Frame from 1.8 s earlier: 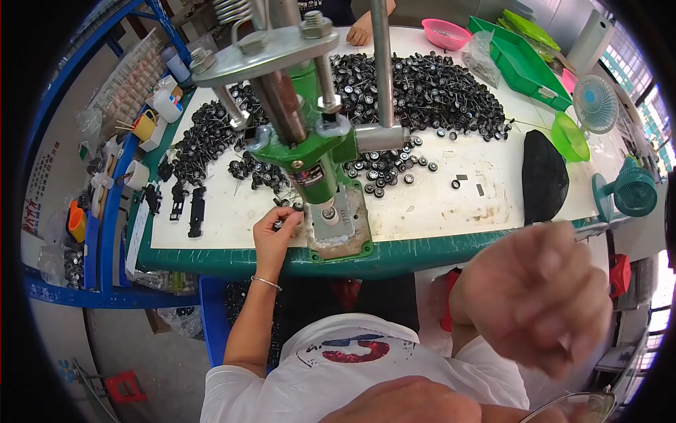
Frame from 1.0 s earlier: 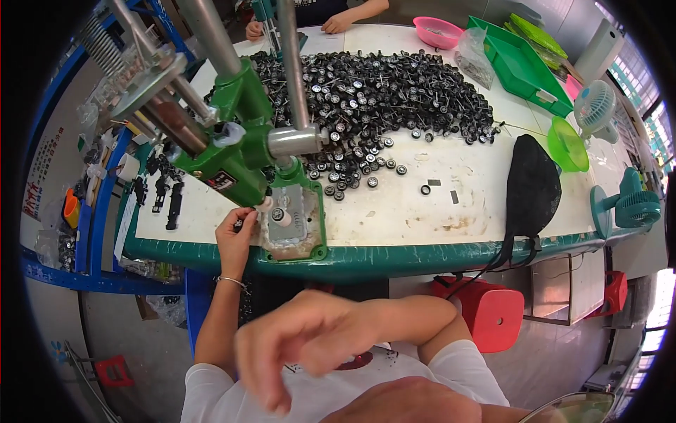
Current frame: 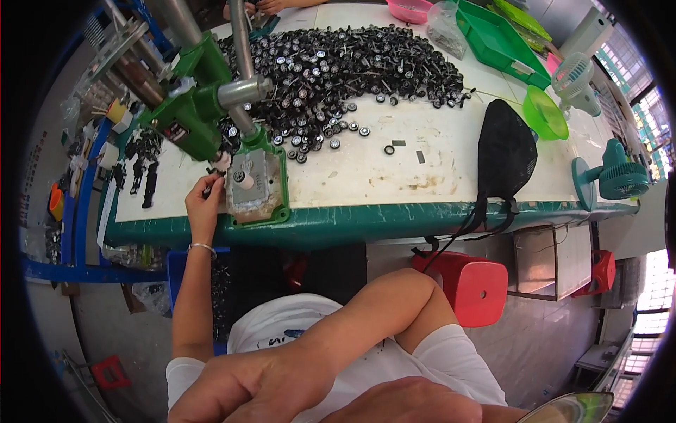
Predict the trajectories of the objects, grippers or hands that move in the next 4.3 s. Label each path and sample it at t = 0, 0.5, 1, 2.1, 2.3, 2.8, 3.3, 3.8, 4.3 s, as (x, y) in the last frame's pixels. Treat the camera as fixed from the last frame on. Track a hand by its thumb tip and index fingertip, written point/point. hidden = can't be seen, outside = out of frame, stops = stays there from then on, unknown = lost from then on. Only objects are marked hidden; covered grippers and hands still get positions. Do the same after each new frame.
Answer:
right hand: outside (317, 202)/(316, 201) (397, 153)/(395, 150) (363, 108)/(371, 96) (350, 113)/(359, 98) (334, 126)/(344, 106) (311, 146)/(320, 116) (314, 145)/(318, 117) (323, 137)/(323, 121)

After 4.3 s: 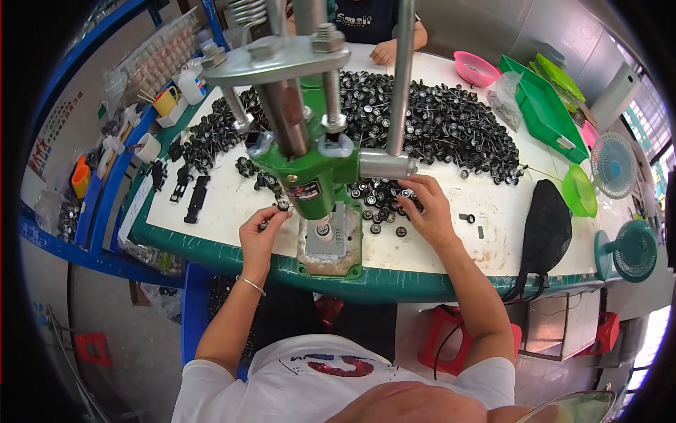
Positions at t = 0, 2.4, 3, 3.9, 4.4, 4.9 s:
steel press lever with red knob: (402, 66) hidden outside hidden hidden (305, 216)
bunch of black toy wheels on axles: (263, 224) (290, 220) (282, 219) (299, 218) (299, 219) (306, 218)
left hand: (281, 216)/(282, 214) (315, 221)/(312, 214) (300, 221)/(301, 210) (324, 220)/(322, 211) (324, 221)/(323, 211) (329, 221)/(329, 199)

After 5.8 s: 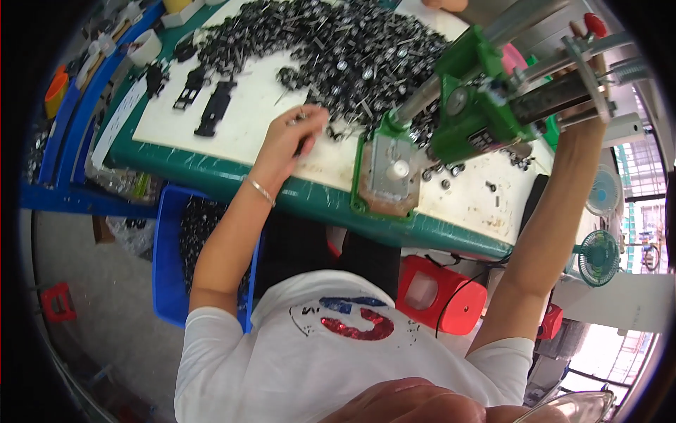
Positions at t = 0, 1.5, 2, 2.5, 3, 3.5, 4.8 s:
bunch of black toy wheels on axles: (302, 123) (308, 127) (324, 123) (321, 142) (320, 143) (321, 150) (341, 124)
black toy wheel with silver hub: hidden (422, 174) (423, 174) (420, 179) (423, 174) (396, 168) (403, 153)
left hand: (324, 119)/(326, 118) (326, 133)/(328, 122) (342, 124)/(343, 120) (336, 146)/(338, 140) (335, 145)/(337, 140) (339, 154)/(341, 148) (359, 122)/(358, 118)
right hand: (595, 58)/(579, 37) (422, 181)/(426, 174) (425, 179)/(428, 173) (423, 184)/(425, 175) (418, 183)/(424, 170) (395, 179)/(397, 164) (401, 165)/(419, 146)

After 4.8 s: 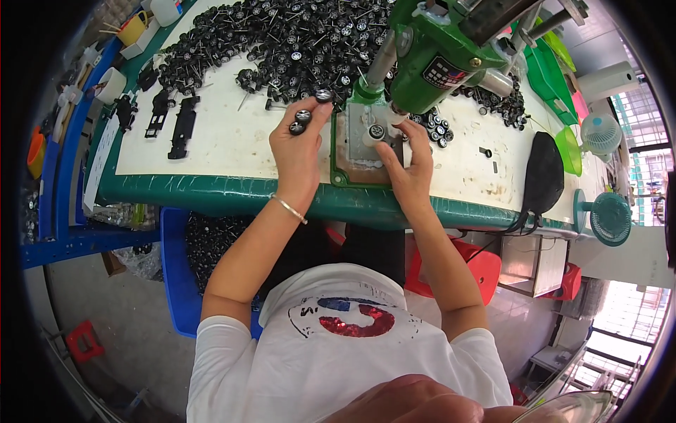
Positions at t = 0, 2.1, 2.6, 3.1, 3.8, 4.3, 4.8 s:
steel press lever with red knob: hidden hidden hidden (591, 133) (518, 41) (506, 41) (506, 41)
bunch of black toy wheels on axles: (306, 114) (352, 118) (352, 120) (351, 122) (304, 108) (278, 118) (267, 100)
left hand: (325, 108)/(323, 104) (383, 123)/(381, 115) (380, 125)/(378, 119) (379, 127)/(378, 115) (329, 99)/(321, 91) (295, 125)/(288, 116) (279, 88)/(282, 87)

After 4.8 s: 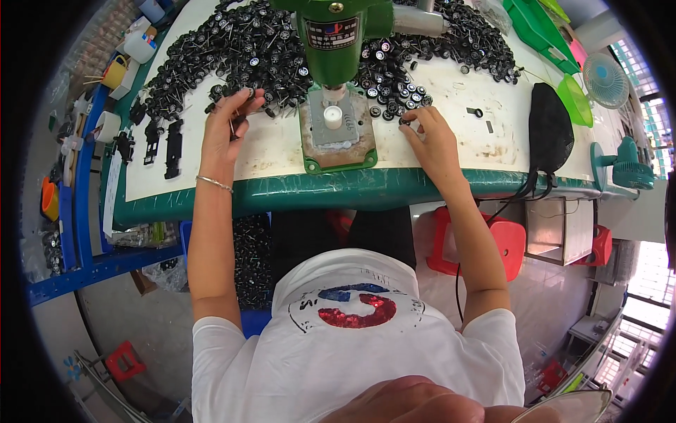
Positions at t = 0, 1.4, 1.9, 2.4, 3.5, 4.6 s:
bunch of black toy wheels on axles: (237, 108) (304, 99) (303, 100) (302, 102) (234, 116) (250, 122)
black toy wheel with silver hub: (405, 122) (335, 115) (335, 115) (335, 115) hidden hidden
left hand: (244, 95)/(248, 93) (342, 103)/(339, 96) (342, 108)/(339, 96) (338, 109)/(336, 100) (259, 109)/(259, 116) (258, 111)/(268, 98)
right hand: (406, 129)/(409, 120) (470, 6)/outside unknown

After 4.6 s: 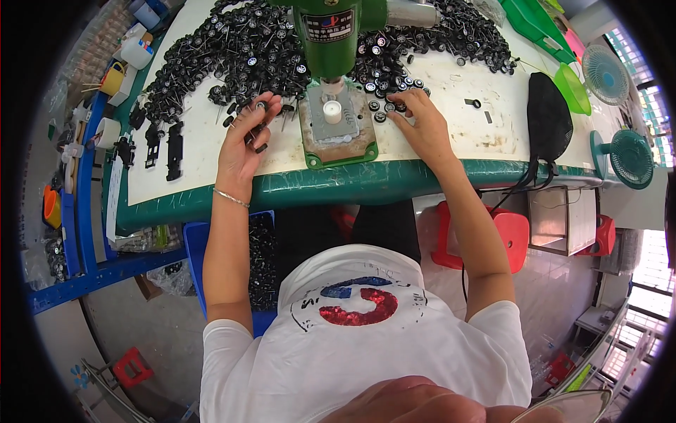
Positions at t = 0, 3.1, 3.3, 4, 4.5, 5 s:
bunch of black toy wheels on axles: (249, 121) (303, 99) (302, 99) (306, 101) (284, 100) hidden
black toy wheel with silver hub: (390, 108) (334, 109) (334, 109) (334, 111) hidden hidden
left hand: (257, 109)/(267, 96) (335, 102)/(332, 94) (335, 102)/(331, 96) (336, 105)/(330, 98) (300, 91)/(302, 93) (197, 244)/(188, 228)

